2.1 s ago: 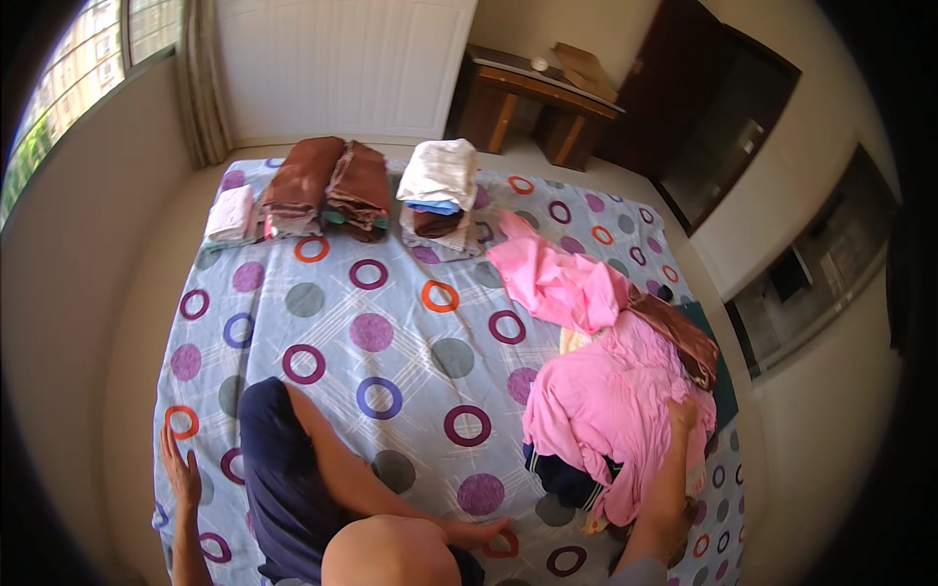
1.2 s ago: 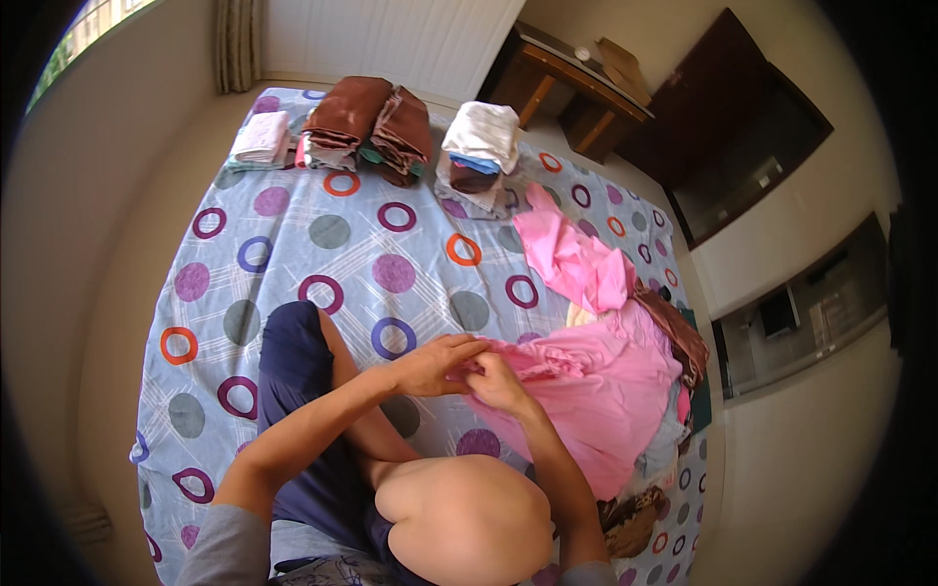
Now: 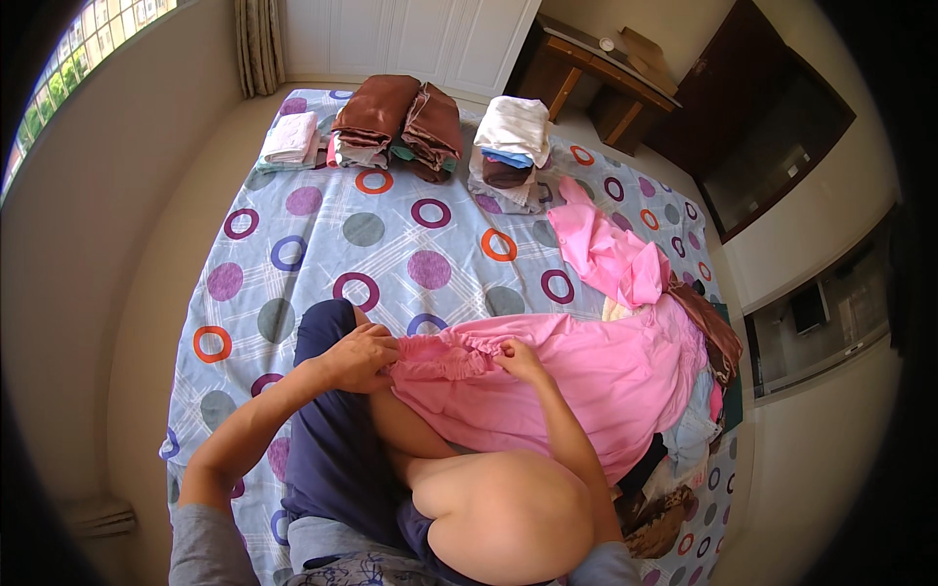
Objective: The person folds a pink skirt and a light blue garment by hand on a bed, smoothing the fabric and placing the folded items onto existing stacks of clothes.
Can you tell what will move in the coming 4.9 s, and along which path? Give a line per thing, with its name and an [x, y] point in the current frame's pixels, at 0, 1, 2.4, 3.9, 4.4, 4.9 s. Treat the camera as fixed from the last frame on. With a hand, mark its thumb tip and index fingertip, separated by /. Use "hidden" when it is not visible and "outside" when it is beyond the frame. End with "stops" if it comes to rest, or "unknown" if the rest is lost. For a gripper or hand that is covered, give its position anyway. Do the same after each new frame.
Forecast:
pink skirt: [564, 381] [526, 197] [517, 195] [449, 328] [534, 149] [512, 329]
left hand: [390, 381]/[388, 366] [395, 3]/[389, 1] outside/[395, 16] [362, 304]/[379, 290] unknown
right hand: [492, 361]/[497, 351] [699, 103]/[688, 87] [752, 91]/[734, 63] [535, 348]/[544, 344] [793, 75]/[800, 72] [681, 428]/[686, 410]

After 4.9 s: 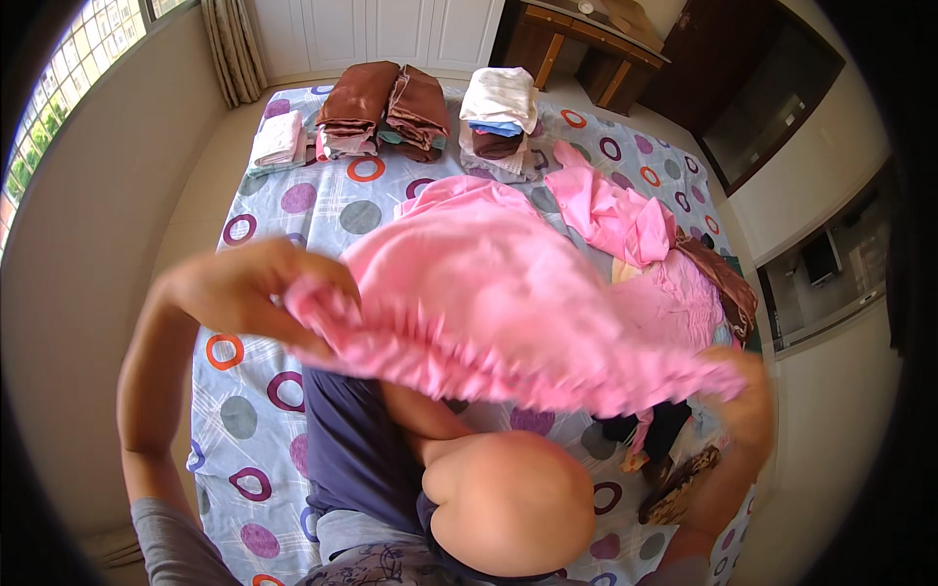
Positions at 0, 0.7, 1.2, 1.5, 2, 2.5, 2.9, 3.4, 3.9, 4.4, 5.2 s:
pink skirt: [491, 293] [458, 252] [448, 261] [448, 265] [446, 264] [444, 252] [411, 199] [403, 260] [416, 182] [429, 192] [430, 279]
left hand: [299, 353]/[327, 303] [388, 174]/[371, 160] [340, 288]/[331, 269] [335, 306]/[330, 298] [333, 290]/[329, 292] [285, 195]/[285, 194] [224, 104]/[232, 110] [243, 198]/[253, 192] [239, 112]/[248, 104] [230, 218]/[239, 209] [287, 323]/[282, 321]
right hand: [688, 376]/[691, 356] [576, 236]/[576, 233] [554, 328]/[564, 320] [550, 337]/[557, 334] [545, 330]/[549, 325] [559, 324]/[561, 332] [649, 201]/[642, 208] [647, 228]/[642, 234] [647, 155]/[642, 155] [663, 255]/[657, 250] [580, 341]/[583, 339]

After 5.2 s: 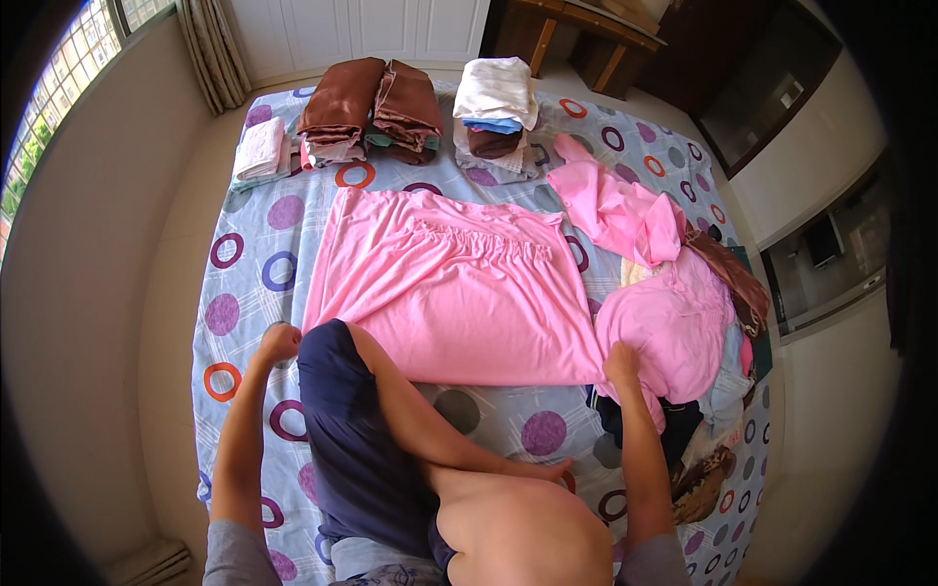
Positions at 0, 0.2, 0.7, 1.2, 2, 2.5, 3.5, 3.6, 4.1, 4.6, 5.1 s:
left hand: [305, 339]/[301, 336] [349, 283]/[340, 278] [411, 250]/[398, 242] [407, 246]/[398, 247] [403, 217]/[402, 221] [380, 258]/[368, 238] [299, 335]/[299, 342] [290, 324]/[292, 332] [304, 328]/[294, 318] [404, 360]/[414, 326] [338, 331]/[340, 301]
right hand: [608, 356]/[611, 354] [586, 293]/[586, 292] [564, 249]/[565, 239] [579, 211]/[581, 211] [564, 242]/[567, 246] [546, 269]/[560, 246] [598, 351]/[601, 357] [606, 345]/[608, 352] [592, 364]/[599, 356] [431, 361]/[440, 332] [566, 340]/[582, 323]

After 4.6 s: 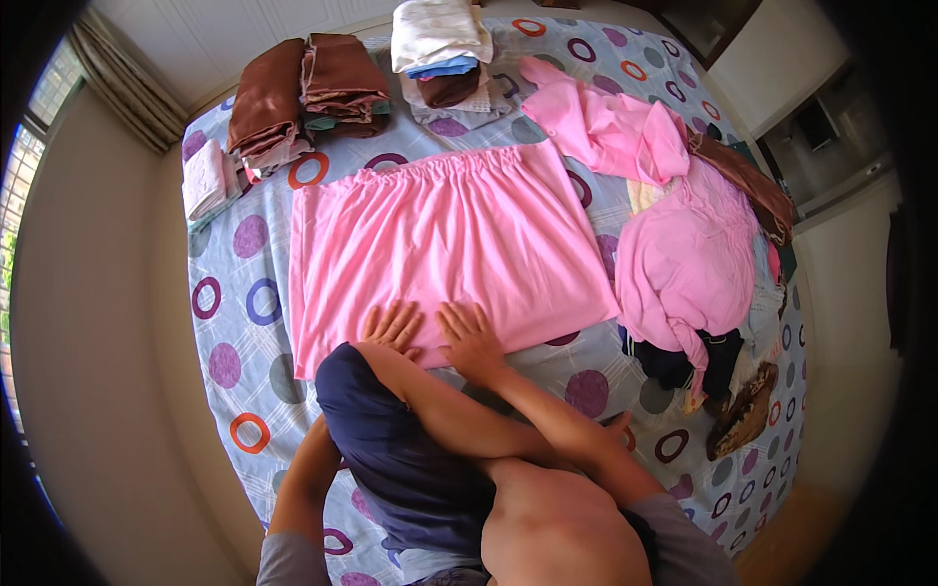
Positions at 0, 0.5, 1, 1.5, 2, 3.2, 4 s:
pink skirt: [443, 256] [440, 253] [445, 248] [439, 259] [436, 260] [449, 250] [436, 228]
left hand: [416, 352]/[416, 314] [339, 343]/[330, 311] [413, 296]/[411, 254] [386, 249]/[365, 212] [368, 236]/[344, 211] [282, 329]/[290, 332] [416, 258]/[427, 265]
right hand: [445, 345]/[446, 310] [584, 282]/[597, 259] [439, 287]/[439, 253] [553, 219]/[561, 194] [549, 211]/[556, 190] [612, 298]/[613, 302] [439, 259]/[434, 250]

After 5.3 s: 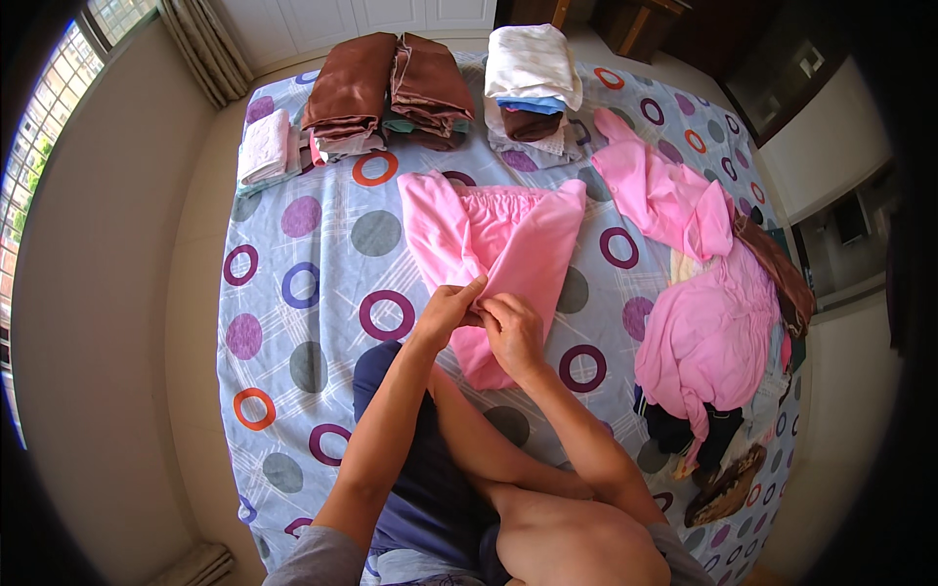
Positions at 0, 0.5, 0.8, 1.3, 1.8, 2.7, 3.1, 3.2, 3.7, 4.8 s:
pink skirt: [491, 261] [496, 266] [498, 265] [499, 258] [486, 232] [514, 220] [565, 149] [554, 196] [541, 268] [538, 280]
left hand: [478, 277]/[486, 298] [483, 288]/[485, 298] [485, 275]/[490, 286] [466, 270]/[479, 273] [378, 213]/[398, 214] [377, 122]/[389, 127] [440, 166]/[461, 172] [465, 261]/[476, 267] [491, 371]/[495, 375] [495, 334]/[485, 333]
right hand: [488, 310]/[485, 305] [507, 322]/[500, 315] [514, 371]/[551, 331] [523, 350]/[544, 323] [598, 279]/[590, 273] [691, 139]/[668, 124] [730, 193]/[712, 168] [694, 254]/[678, 234] [653, 332]/[638, 319] [487, 329]/[495, 325]

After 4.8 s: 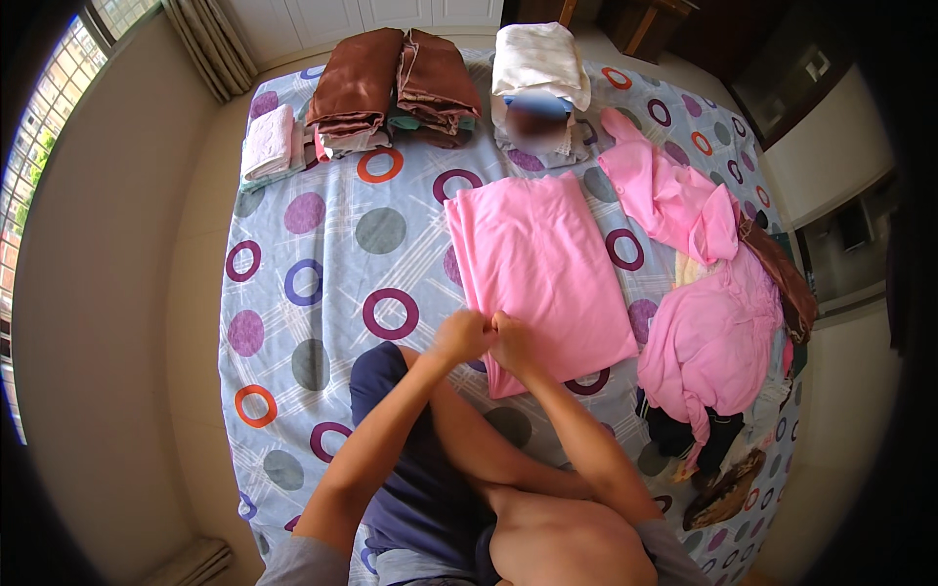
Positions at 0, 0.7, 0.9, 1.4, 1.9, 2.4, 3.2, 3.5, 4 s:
left hand: [495, 335]/[486, 334] [465, 214]/[458, 215] [452, 206]/[452, 206] [449, 215]/[436, 209] [516, 290]/[492, 233] [521, 275]/[501, 227] [504, 248]/[480, 211] [467, 217]/[428, 194] [545, 301]/[547, 264]
right hand: [487, 329]/[495, 326] [486, 345]/[494, 342] [488, 342]/[495, 341] [477, 365]/[477, 347] [490, 348]/[488, 335] [484, 402]/[479, 373] [469, 362]/[469, 330] [459, 371]/[459, 336] [511, 358]/[529, 328]

